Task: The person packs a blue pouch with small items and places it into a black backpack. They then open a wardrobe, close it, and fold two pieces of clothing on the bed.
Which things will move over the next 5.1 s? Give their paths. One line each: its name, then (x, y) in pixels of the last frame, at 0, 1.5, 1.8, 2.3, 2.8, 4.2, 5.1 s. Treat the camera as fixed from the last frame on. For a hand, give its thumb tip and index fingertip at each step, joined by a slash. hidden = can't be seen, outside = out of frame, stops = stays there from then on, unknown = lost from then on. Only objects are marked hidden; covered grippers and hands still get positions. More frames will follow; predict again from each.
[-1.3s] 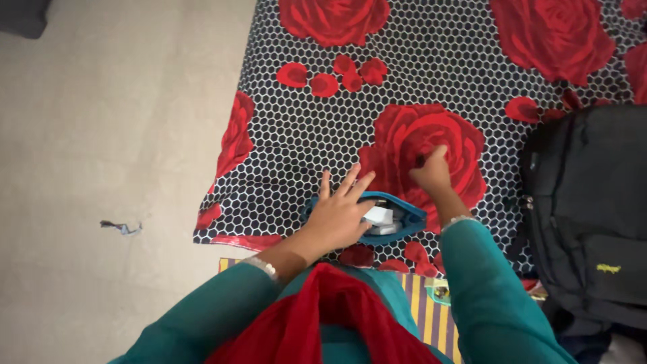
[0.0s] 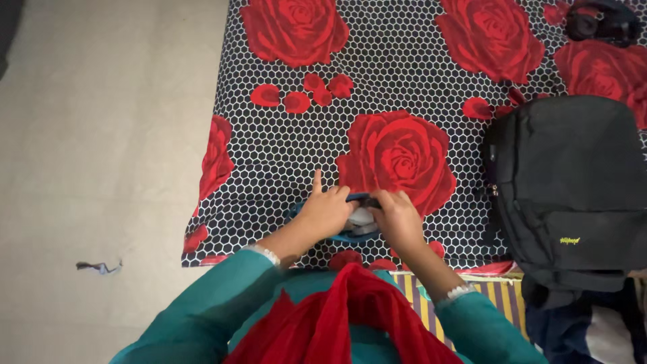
blue zip pouch: (350, 218) (347, 218) (349, 217) (357, 211) (360, 210) (343, 209) (344, 187)
left hand: (347, 212)/(352, 207) (353, 222)/(351, 193) (355, 204)/(354, 202) (373, 234)/(359, 193) (370, 242)/(364, 197) (361, 146)/(357, 155) (344, 123)/(344, 136)
right hand: (372, 211)/(375, 197) (375, 230)/(368, 243) (382, 219)/(375, 222) (387, 189)/(383, 193) (397, 165)/(387, 172) (363, 158)/(367, 158) (365, 232)/(357, 224)

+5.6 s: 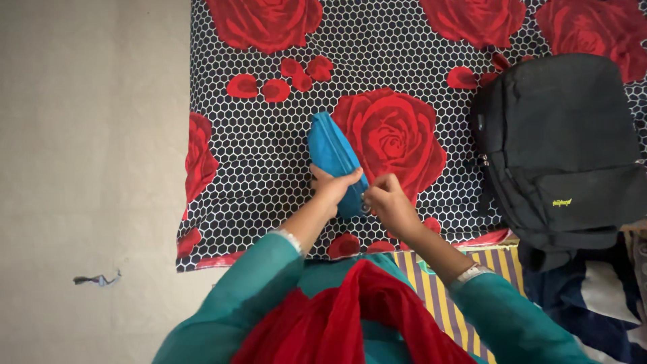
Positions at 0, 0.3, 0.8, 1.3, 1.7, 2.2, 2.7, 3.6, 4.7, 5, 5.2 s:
blue zip pouch: (337, 162) (337, 166) (340, 164) (382, 184) (499, 239) outside outside outside outside stops
black backpack: (558, 154) (558, 154) (558, 154) (558, 154) (558, 154) (572, 150) (567, 142) (633, 153) (584, 159) (574, 157) (564, 155)
left hand: (361, 170)/(309, 167) (347, 166)/(303, 165) (343, 177)/(328, 173) (348, 168)/(370, 173) (445, 201)/(450, 206) (550, 223)/(545, 212) (571, 223)/(578, 189) outside/(644, 168) (581, 177)/(570, 165) (569, 198)/(570, 185) (462, 142)/(460, 129)
right hand: (370, 201)/(368, 199) (372, 213)/(376, 199) (349, 205)/(371, 177) (402, 219)/(407, 200) (457, 253)/(485, 222) (593, 326)/(604, 303) outside outside (632, 193)/outside (591, 223)/(623, 197) (591, 228)/(611, 202)

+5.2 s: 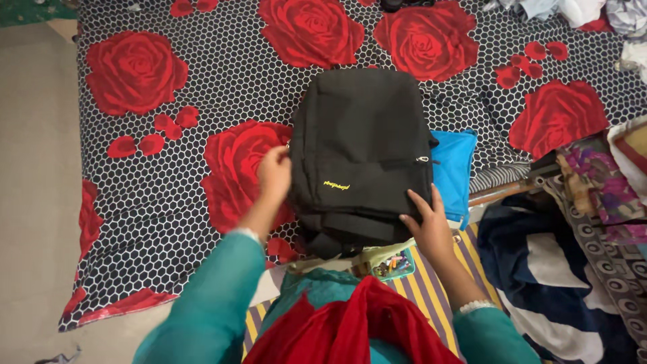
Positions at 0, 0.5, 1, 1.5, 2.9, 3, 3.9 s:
black backpack: (362, 157) (351, 154) (359, 162) (362, 161) (368, 171) (368, 167) (359, 194)
left hand: (288, 161)/(286, 150) (279, 151)/(279, 143) (285, 175)/(281, 175) (344, 241)/(334, 235) (313, 196)/(305, 188) (332, 198)/(323, 179) (369, 228)/(349, 222)
right hand: (401, 219)/(410, 192) (390, 241)/(401, 216) (377, 228)/(364, 240) (369, 233)/(379, 238) (453, 201)/(451, 209) (450, 195)/(448, 203) (436, 159)/(447, 163)

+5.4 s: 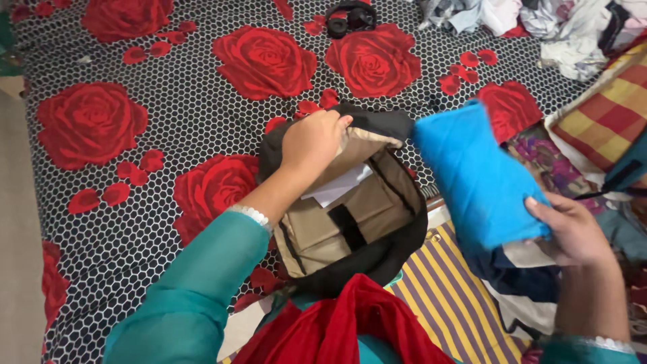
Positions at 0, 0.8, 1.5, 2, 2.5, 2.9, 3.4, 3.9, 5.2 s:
black backpack: (346, 197) (342, 180) (341, 181) (341, 187) (343, 194) (350, 187) (350, 191) (349, 212) (349, 212)
left hand: (348, 118)/(333, 129) (385, 147)/(368, 155) (378, 152)/(360, 160) (390, 180)/(373, 183) (394, 247)/(380, 246) (390, 207)/(374, 210) (395, 234)/(386, 229) (378, 196)/(386, 206) (492, 266)/(493, 277)
right hand: (528, 199)/(516, 206) (340, 176)/(337, 170) (324, 176)/(326, 160) (341, 209)/(341, 193) (411, 243)/(425, 242) (420, 206)/(427, 197) (451, 233)/(449, 232) (548, 297)/(539, 292) outside

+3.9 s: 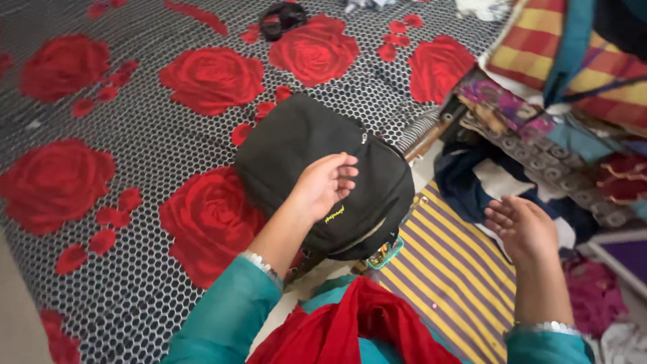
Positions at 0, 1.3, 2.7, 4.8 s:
left hand: (343, 155)/(353, 162) (456, 181)/(460, 190) outside outside
right hand: (512, 198)/(505, 199) outside outside outside

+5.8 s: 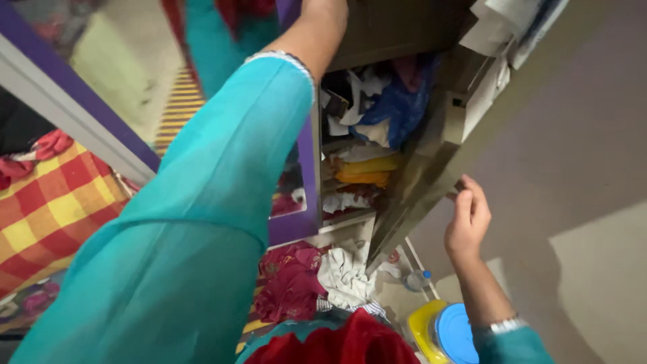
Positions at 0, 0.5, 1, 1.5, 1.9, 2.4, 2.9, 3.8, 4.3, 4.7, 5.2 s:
purple wardrobe door with handle: (450, 136) (480, 142) (480, 142) (480, 142) (480, 142) (480, 142) (480, 142) hidden hidden hidden hidden
mirrored wardrobe door: (227, 111) (245, 119) (260, 176) (198, 200) (159, 198) (129, 207) (73, 215) (121, 190) (121, 190) (121, 190) (125, 207)
left hand: (344, 34)/(337, 37) (342, 76)/(330, 72) (290, 144)/(275, 136) (171, 169)/(160, 166) (123, 179)/(113, 179) (115, 164)/(97, 169) (69, 167)/(50, 185) (74, 304)/(56, 314) (17, 312)/(15, 276) (32, 274)/(3, 235) (122, 249)/(83, 210)
right hand: (466, 192)/(463, 178) (413, 174)/(421, 176) (303, 207)/(309, 196) (324, 246)/(328, 240) (335, 239)/(336, 235) (348, 216)/(348, 214) (341, 165)/(342, 163) (227, 192)/(225, 190) (224, 222)/(221, 217) (274, 224)/(269, 215) (317, 207)/(312, 201)

